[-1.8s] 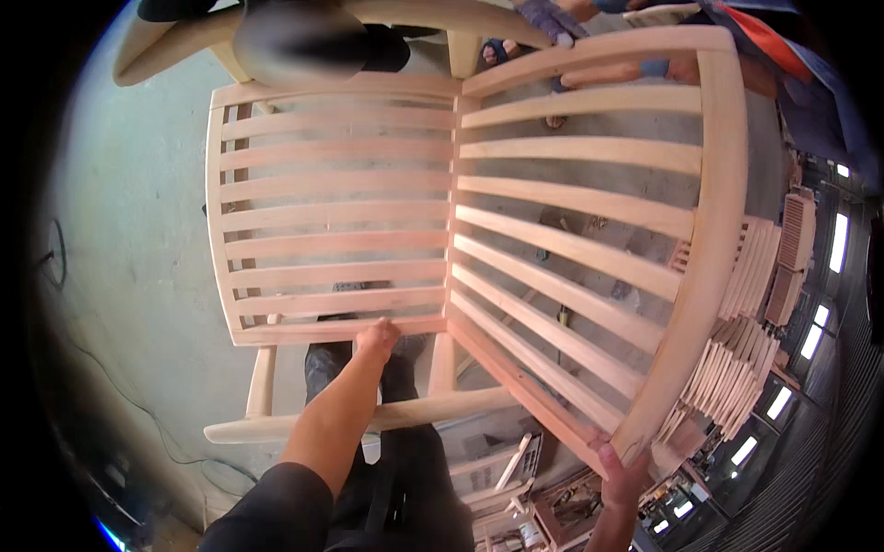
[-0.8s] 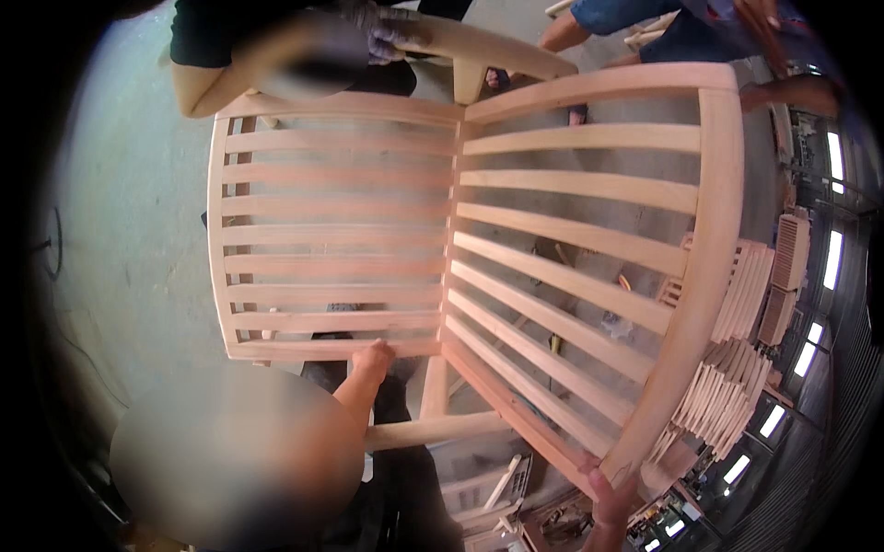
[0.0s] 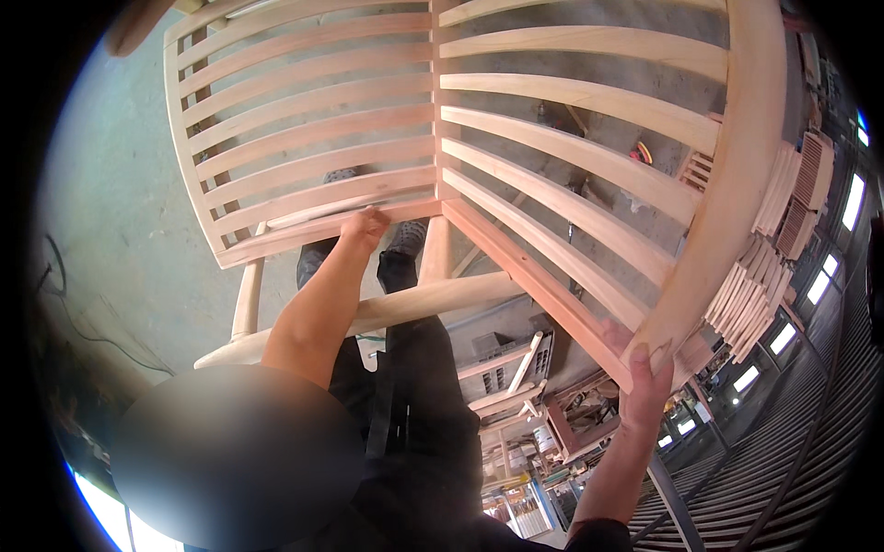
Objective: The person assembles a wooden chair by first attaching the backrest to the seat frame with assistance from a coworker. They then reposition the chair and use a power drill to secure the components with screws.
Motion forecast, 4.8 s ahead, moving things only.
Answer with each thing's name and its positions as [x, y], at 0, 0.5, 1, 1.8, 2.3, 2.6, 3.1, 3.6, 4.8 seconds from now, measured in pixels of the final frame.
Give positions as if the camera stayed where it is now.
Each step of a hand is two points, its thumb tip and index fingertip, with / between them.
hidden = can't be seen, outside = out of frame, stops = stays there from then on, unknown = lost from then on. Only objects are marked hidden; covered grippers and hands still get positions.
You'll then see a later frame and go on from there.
slatted wooden chair seat and backrest: [438, 99] [440, 100] [438, 97] [438, 80] [438, 72] [432, 70] [424, 69] [429, 76] [436, 101]
right hand: [631, 350]/[639, 323] [659, 314]/[658, 289] [615, 302]/[627, 277] [622, 314]/[630, 293] [633, 334]/[652, 309] [631, 332]/[648, 307] [634, 326]/[656, 299] [644, 333]/[668, 295] [639, 333]/[661, 297]

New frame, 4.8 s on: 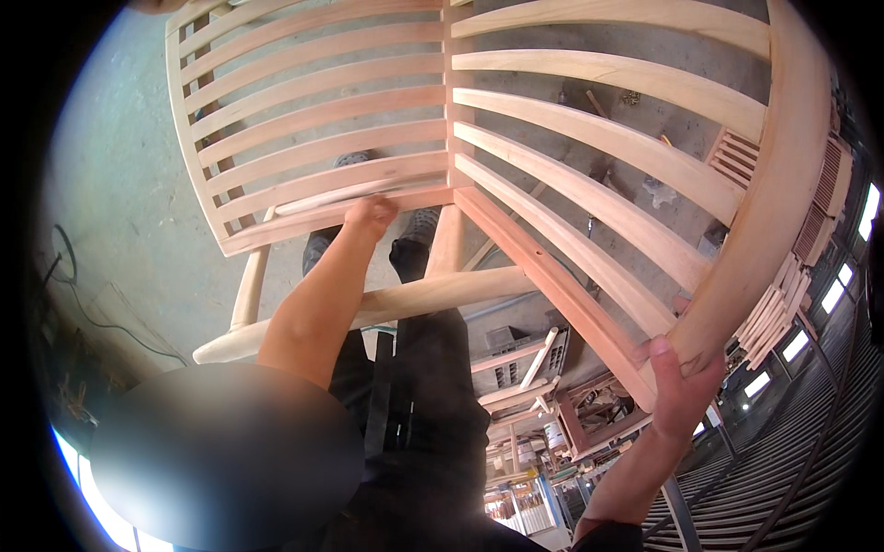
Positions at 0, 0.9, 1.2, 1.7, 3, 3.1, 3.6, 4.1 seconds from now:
slatted wooden chair seat and backrest: [450, 83] [455, 83] [457, 85] [456, 64] hidden hidden hidden hidden
left hand: [378, 194]/[380, 193] [383, 192]/[383, 192] [384, 191]/[386, 191] [389, 213]/[389, 203] unknown
right hand: [661, 343]/[687, 304] [661, 344]/[686, 304] [663, 345]/[689, 304] [629, 311]/[645, 292] unknown

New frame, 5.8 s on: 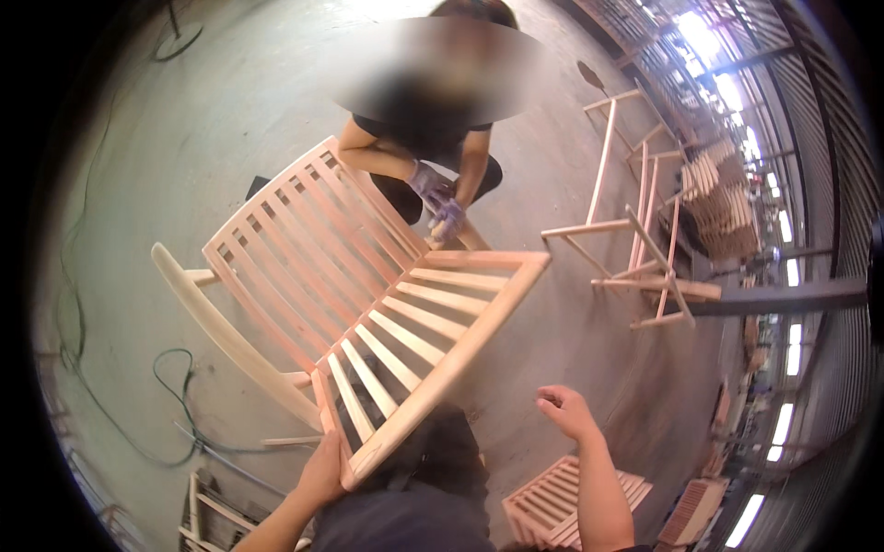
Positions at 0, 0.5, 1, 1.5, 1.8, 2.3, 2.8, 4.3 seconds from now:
slatted wooden chair seat and backrest: [373, 310] [378, 285] [381, 287] [377, 287] [375, 287] stops
left hand: [354, 472]/[341, 439] [323, 461]/[335, 456] [342, 469]/[340, 468] [344, 471]/[345, 467] [344, 466]/[349, 468] stops
right hand: [542, 402]/[542, 390] [528, 255]/[524, 266] [472, 272]/[471, 277] [477, 271]/[474, 272] stops

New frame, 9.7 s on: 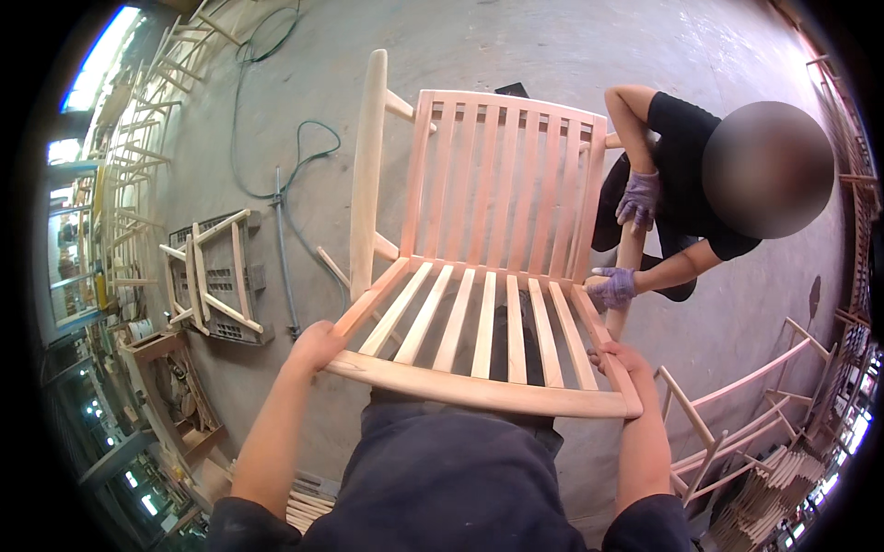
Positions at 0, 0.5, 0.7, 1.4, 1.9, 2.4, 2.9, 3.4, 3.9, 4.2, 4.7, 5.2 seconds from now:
left hand: [340, 339]/[335, 339] [345, 341]/[346, 337] [350, 340]/[356, 330] [346, 311]/[360, 330] [348, 294]/[385, 299] [343, 290]/[382, 297] [344, 287]/[381, 299] [343, 287]/[372, 294] [344, 288]/[380, 302] stops
right hand: [603, 346]/[595, 350] [601, 345]/[594, 344] [602, 343]/[594, 345] [605, 345]/[599, 345] [614, 351]/[611, 343] [612, 354]/[612, 347] [610, 353]/[610, 349] [608, 351]/[608, 343] stops

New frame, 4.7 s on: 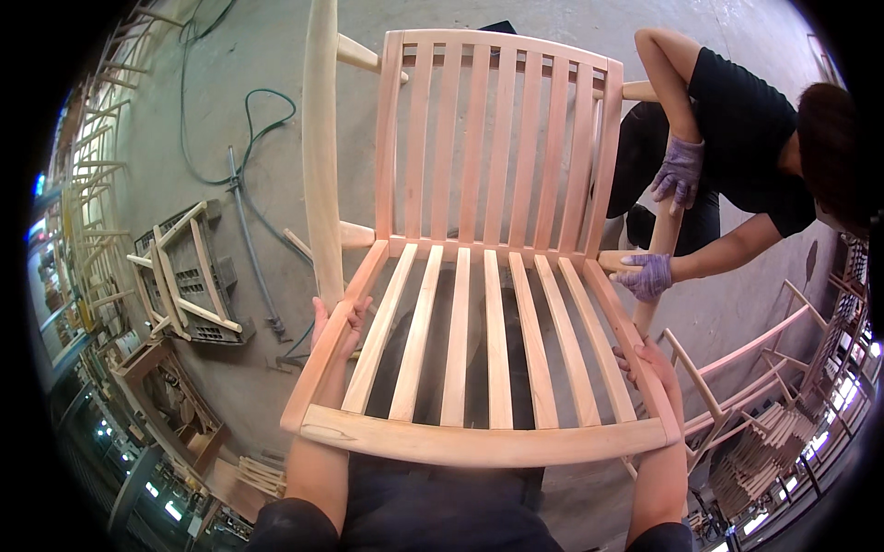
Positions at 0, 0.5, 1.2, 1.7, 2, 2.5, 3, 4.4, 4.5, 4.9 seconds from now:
slatted wooden chair seat and backrest: [486, 248] [483, 246] [485, 249] [489, 247] [494, 248] [493, 247] [494, 246] [508, 249] [509, 249] [499, 247]

